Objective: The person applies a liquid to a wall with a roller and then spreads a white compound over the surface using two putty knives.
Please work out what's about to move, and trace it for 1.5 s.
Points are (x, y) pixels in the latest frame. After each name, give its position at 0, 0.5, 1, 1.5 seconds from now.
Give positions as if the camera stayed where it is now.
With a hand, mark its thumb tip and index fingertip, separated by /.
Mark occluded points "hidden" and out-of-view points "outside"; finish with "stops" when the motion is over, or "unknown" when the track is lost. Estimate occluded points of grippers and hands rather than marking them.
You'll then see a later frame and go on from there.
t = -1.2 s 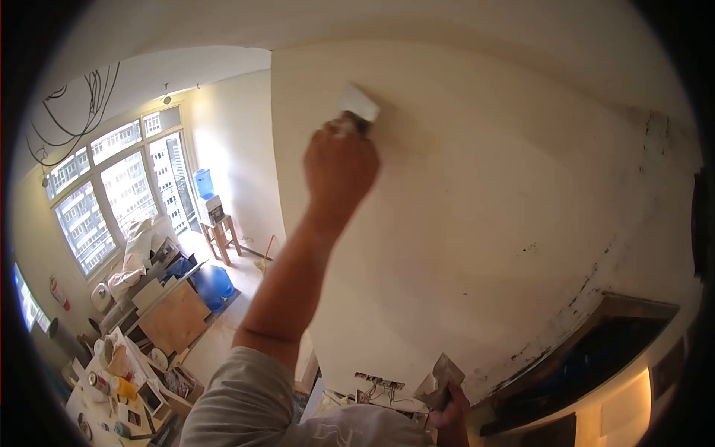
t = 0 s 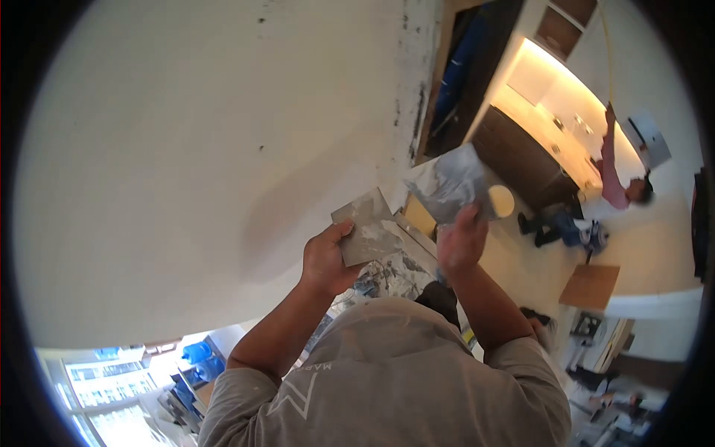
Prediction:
metal putty knife: (366, 227) (417, 181) (406, 60) hidden
metal putty knife: (450, 184) (453, 186) (479, 24) (468, 8)
left hand: (345, 222)/(360, 217) (402, 174)/(413, 168) (409, 65)/(382, 44) unknown
right hand: (441, 204)/(452, 176) (456, 204)/(451, 174) (493, 22)/(488, 26) (481, 2)/outside

